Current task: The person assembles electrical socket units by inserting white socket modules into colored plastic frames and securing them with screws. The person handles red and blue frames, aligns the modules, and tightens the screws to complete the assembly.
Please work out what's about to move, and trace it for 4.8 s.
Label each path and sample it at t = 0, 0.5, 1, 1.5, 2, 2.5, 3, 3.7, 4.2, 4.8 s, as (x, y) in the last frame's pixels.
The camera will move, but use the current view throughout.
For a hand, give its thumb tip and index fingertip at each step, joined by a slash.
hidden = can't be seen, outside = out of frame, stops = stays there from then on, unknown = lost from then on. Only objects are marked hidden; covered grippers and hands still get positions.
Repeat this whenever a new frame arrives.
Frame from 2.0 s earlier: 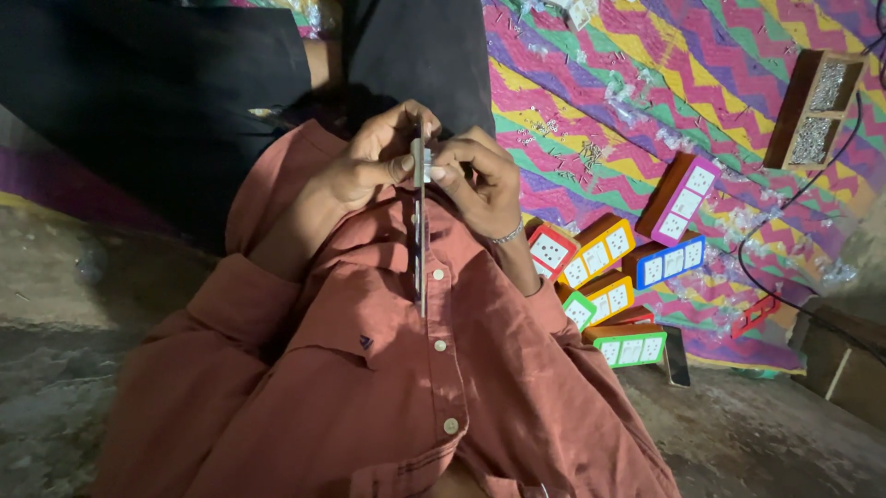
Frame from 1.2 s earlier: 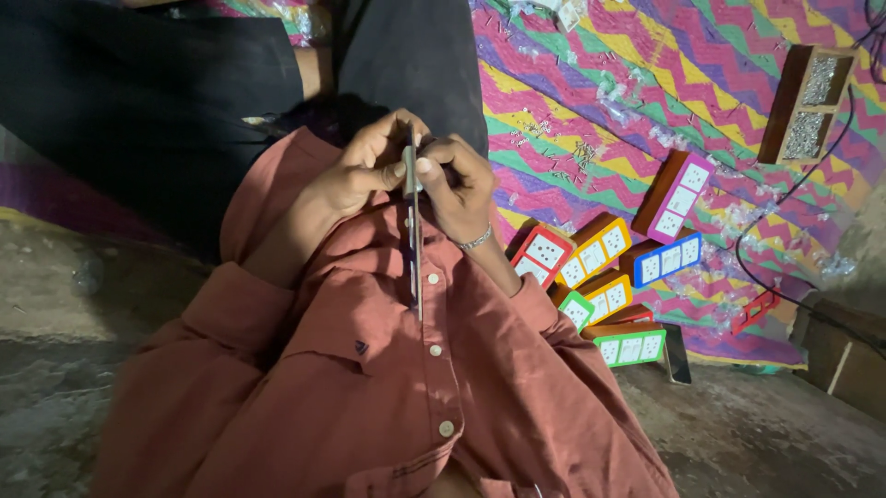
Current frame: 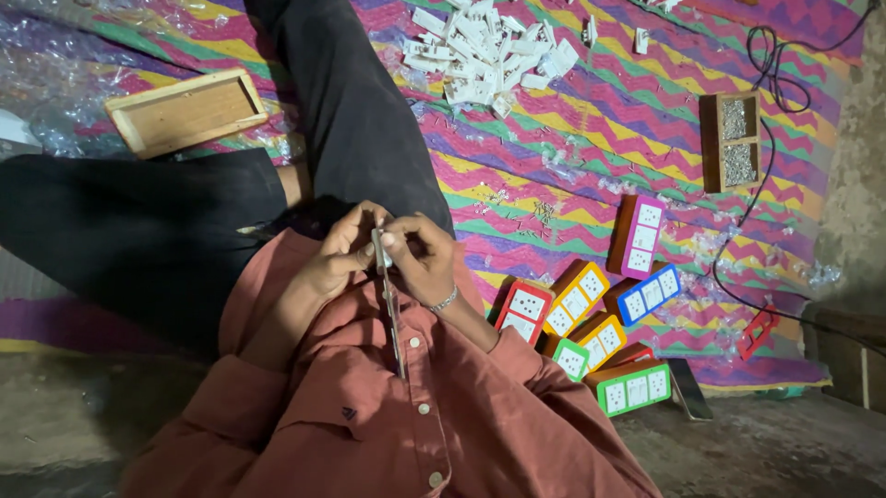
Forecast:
blue plastic frame with white socket: (389, 299) (390, 298) (380, 298) (380, 300) (381, 305) (386, 297) (389, 297) (394, 169) (360, 193) (365, 189)
left hand: (376, 249)/(381, 223) (380, 250)/(387, 222) (372, 254)/(378, 222) (369, 257)/(377, 224) (370, 258)/(379, 229) (374, 255)/(382, 224) (375, 253)/(384, 229) (371, 219)/(355, 196) (380, 233)/(356, 212) (379, 236)/(355, 192)
right hand: (388, 235)/(389, 236) (396, 233)/(390, 218) (389, 238)/(389, 229) (386, 243)/(388, 228) (386, 244)/(384, 233) (388, 242)/(387, 232) (389, 242)/(389, 233) (404, 218)/(420, 191) (466, 206)/(467, 196) (510, 212)/(515, 210)

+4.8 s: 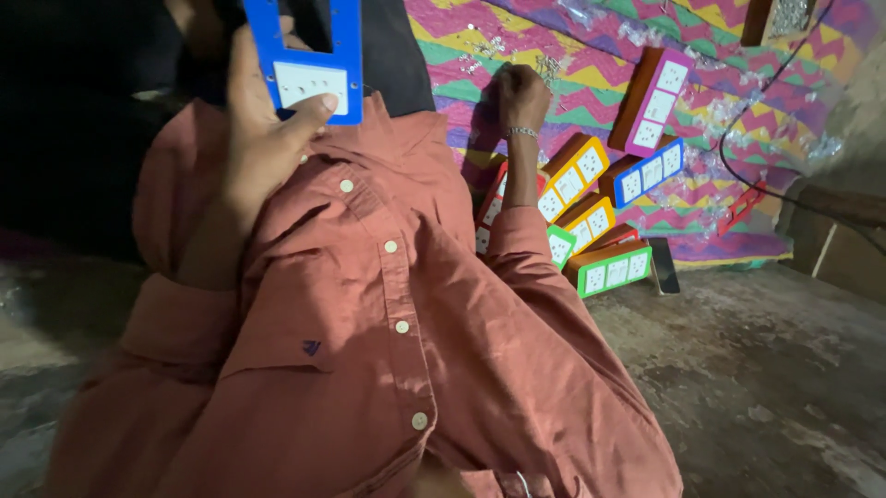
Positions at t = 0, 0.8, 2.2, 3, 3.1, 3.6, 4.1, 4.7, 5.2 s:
blue plastic frame with white socket: (305, 24) (333, 17) (283, 37) (301, 6) (302, 11) (304, 13) (305, 17) stops
left hand: (334, 98)/(290, 28) (349, 97)/(304, 18) (275, 106)/(300, 24) (308, 102)/(304, 29) (308, 102)/(303, 28) (306, 101)/(308, 35) stops
right hand: (503, 64)/(509, 60) (372, 97)/(373, 102) (463, 63)/(471, 59) (336, 96)/(339, 99) (335, 98)/(338, 99) (336, 110)/(333, 96) stops

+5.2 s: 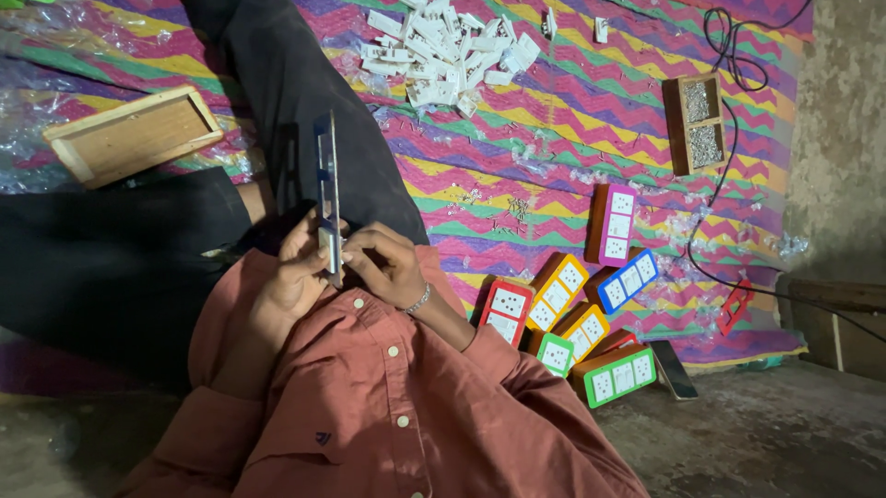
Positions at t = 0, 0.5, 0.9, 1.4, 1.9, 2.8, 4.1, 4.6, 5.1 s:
blue plastic frame with white socket: (330, 198) (329, 197) (331, 199) (340, 204) (338, 202) (336, 201) (379, 238) (382, 236) (386, 232)
left hand: (327, 251)/(330, 208) (330, 253)/(332, 210) (329, 252)/(333, 210) (332, 254)/(334, 215) (333, 255)/(339, 214) (326, 250)/(339, 212) (356, 284)/(356, 207) (369, 278)/(363, 206) (363, 273)/(363, 205)
right hand: (347, 255)/(347, 249) (346, 250)/(349, 247) (354, 236)/(342, 230) (351, 237)/(345, 235) (352, 240)/(348, 242) (342, 248)/(342, 237) unknown

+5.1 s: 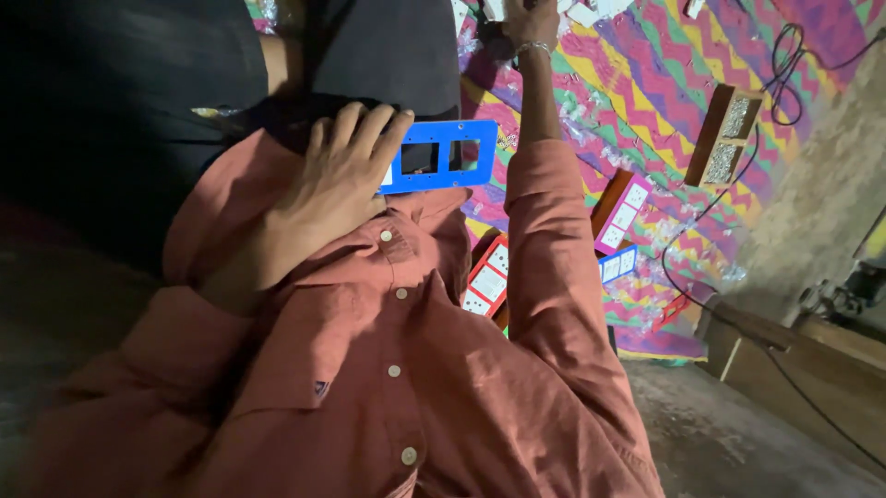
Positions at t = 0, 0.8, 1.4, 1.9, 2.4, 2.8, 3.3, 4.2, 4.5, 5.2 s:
blue plastic frame with white socket: (418, 156) (417, 144) (426, 144) (427, 149) (423, 149) (406, 137) (424, 168) (443, 187) stops
white switch module: hidden (526, 117) (414, 148) (415, 153) (412, 155) (390, 140) (407, 171) (427, 188) stops
left hand: (376, 192)/(404, 117) (380, 182)/(399, 106) (379, 179)/(407, 114) (377, 186)/(413, 136) (393, 199)/(407, 131) (377, 170)/(386, 118) (386, 205)/(394, 151) (416, 205)/(409, 173) stops
right hand: outside (528, 132)/(526, 104) (415, 161)/(424, 145) (419, 156)/(427, 160) (416, 156)/(423, 153) (532, 158)/(528, 159) (509, 180)/(515, 177) (501, 197)/(508, 196) (455, 200)/(465, 193) (425, 182)/(456, 161)

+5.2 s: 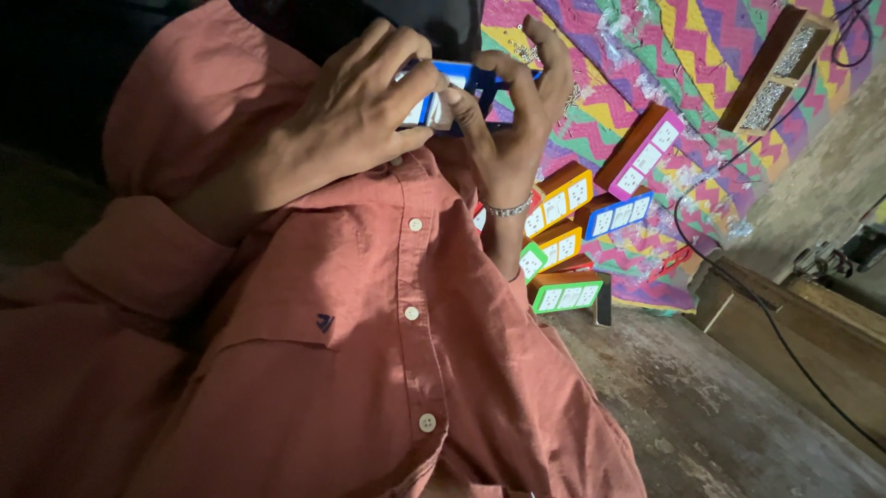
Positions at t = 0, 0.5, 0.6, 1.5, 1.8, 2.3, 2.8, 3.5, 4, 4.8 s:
blue plastic frame with white socket: (460, 97) (458, 102) (457, 104) (448, 99) (446, 45) outside outside (408, 1) stops
white switch module: (443, 100) (441, 107) (440, 109) (439, 99) (424, 49) outside outside (408, 3) stops
left hand: (426, 124)/(428, 86) (428, 117)/(420, 97) (425, 118)/(421, 99) (408, 145)/(434, 71) (414, 105)/(401, 37) (364, 40)/outside (359, 16)/outside (371, 11)/(413, 11) stops
right hand: (442, 91)/(481, 68) (439, 106)/(471, 75) (437, 108)/(473, 78) (570, 74)/(566, 75) (506, 71)/(512, 65) (508, 57)/(518, 61) (526, 65)/(528, 69) (448, 13)/(440, 24) (449, 15)/(445, 21) (433, 11)/(445, 11)

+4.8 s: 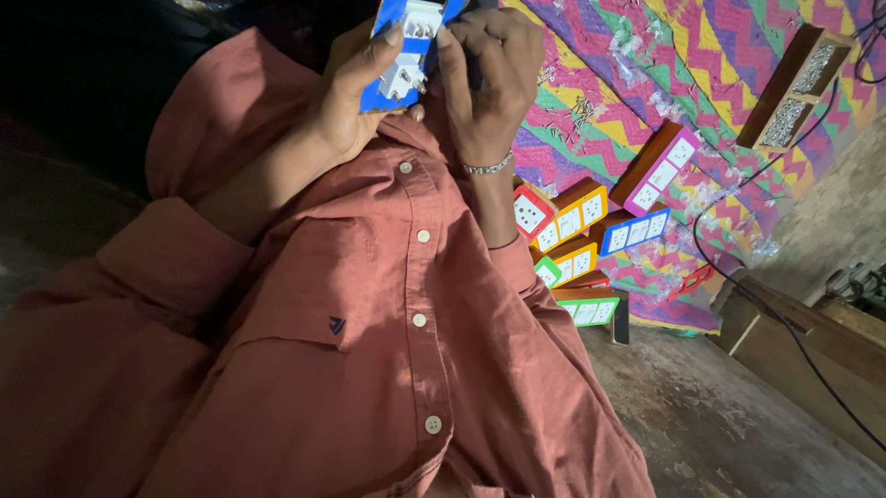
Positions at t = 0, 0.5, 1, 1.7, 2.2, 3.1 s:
blue plastic frame with white socket: (419, 25) (408, 9) (411, 15) (411, 16) (390, 43) (376, 41)
white switch module: (421, 25) (408, 9) (412, 15) (411, 16) (394, 35) (381, 33)
left hand: (388, 33)/(421, 33) (363, 13)/(421, 27) (365, 13)/(423, 33) (365, 18)/(421, 31) (355, 22)/(412, 48) (343, 50)/(385, 33)
right hand: (445, 34)/(455, 34) (457, 73)/(449, 30) (464, 83)/(445, 37) (491, 92)/(450, 39) (473, 84)/(426, 50) (490, 84)/(440, 49)

